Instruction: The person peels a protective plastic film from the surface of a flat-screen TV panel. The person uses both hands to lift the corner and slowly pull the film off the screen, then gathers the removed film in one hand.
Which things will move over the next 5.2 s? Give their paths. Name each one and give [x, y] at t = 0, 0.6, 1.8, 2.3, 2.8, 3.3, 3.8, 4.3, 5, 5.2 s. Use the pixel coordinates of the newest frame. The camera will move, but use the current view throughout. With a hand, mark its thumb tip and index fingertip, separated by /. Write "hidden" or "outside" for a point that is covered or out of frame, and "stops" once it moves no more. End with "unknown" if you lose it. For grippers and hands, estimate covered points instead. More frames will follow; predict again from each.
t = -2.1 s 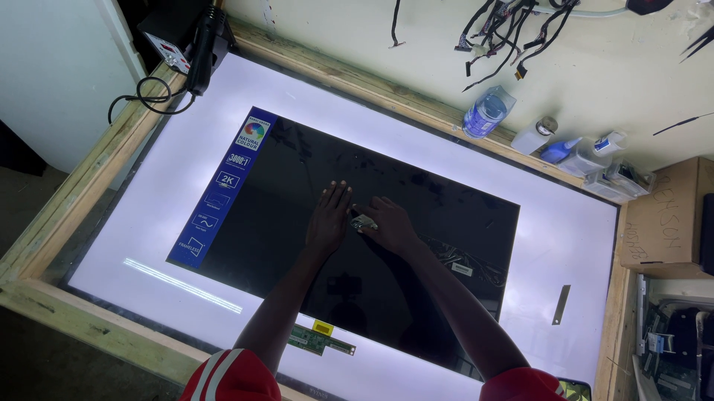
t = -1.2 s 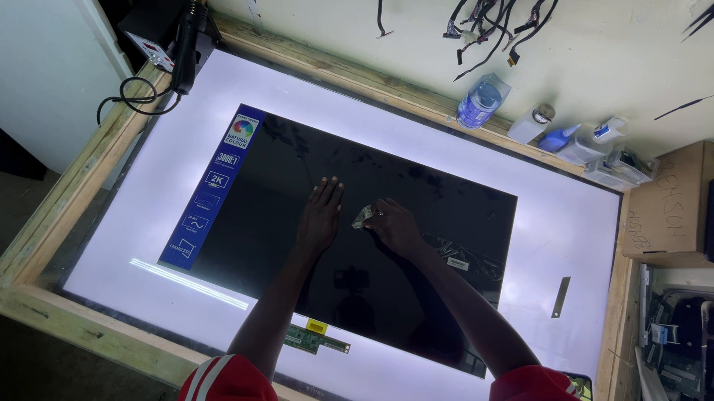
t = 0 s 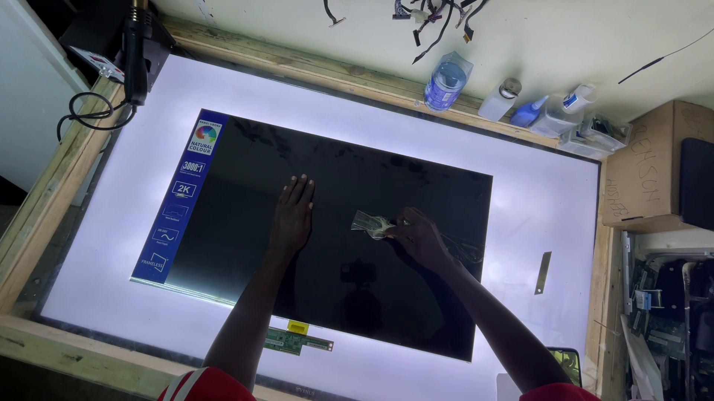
clear plastic film strip: [374, 225] [398, 232] [450, 247] [465, 252] [488, 258] [493, 260] stops
right hand: [389, 233]/[387, 235] [422, 245]/[419, 245] [493, 264]/[491, 264] [520, 274]/[518, 271] [553, 281]/[552, 279] [561, 286]/[560, 283] [563, 289]/[562, 285] stops

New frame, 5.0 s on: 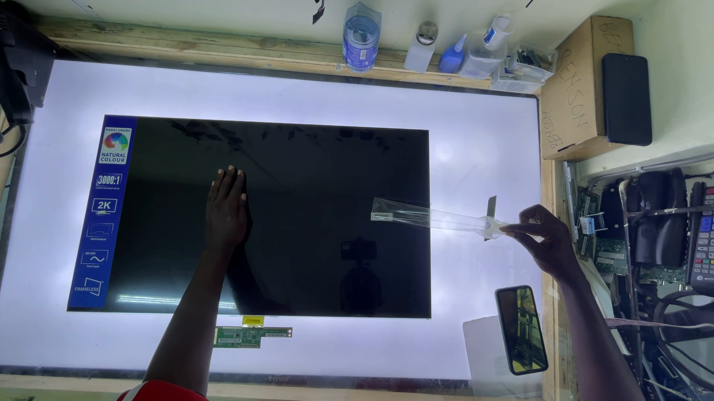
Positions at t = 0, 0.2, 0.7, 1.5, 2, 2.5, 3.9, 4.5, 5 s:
clear plastic film strip: [436, 218] [437, 218] [438, 218] [444, 217] [450, 217] [459, 209] [430, 213] [436, 213] [454, 213]
right hand: [507, 233]/[506, 229] [507, 232]/[506, 228] [510, 232]/[508, 228] [521, 231]/[517, 222] [529, 230]/[525, 220] [535, 207]/[524, 208] [441, 219]/[446, 214] [459, 220]/[461, 213] [487, 223]/[490, 216]

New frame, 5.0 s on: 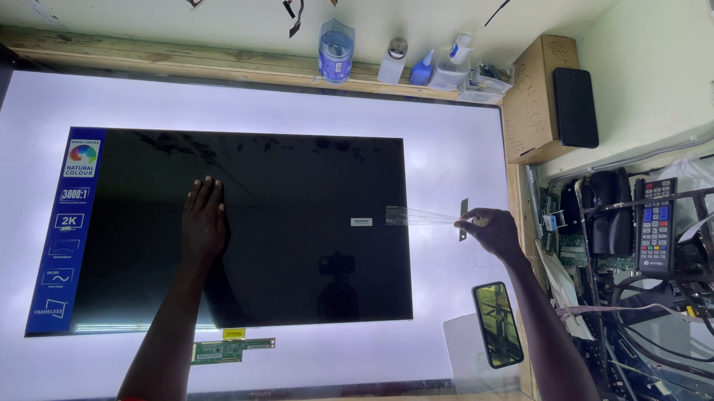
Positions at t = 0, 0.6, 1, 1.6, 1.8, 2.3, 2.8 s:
clear plastic film strip: [430, 216] [446, 219] [457, 219] [464, 220] [525, 222] [415, 293] [322, 357]
left hand: [222, 201]/[220, 182] [224, 201]/[222, 182] [224, 201]/[223, 182] [224, 200]/[223, 181] [225, 202]/[223, 183] [235, 215]/[235, 192] [321, 342]/[308, 311]
right hand: [461, 224]/[462, 217] [484, 224]/[486, 218] [498, 224]/[501, 222] [507, 224]/[509, 222] [528, 218]/[534, 217] [448, 313]/[457, 291] [350, 338]/[320, 326]

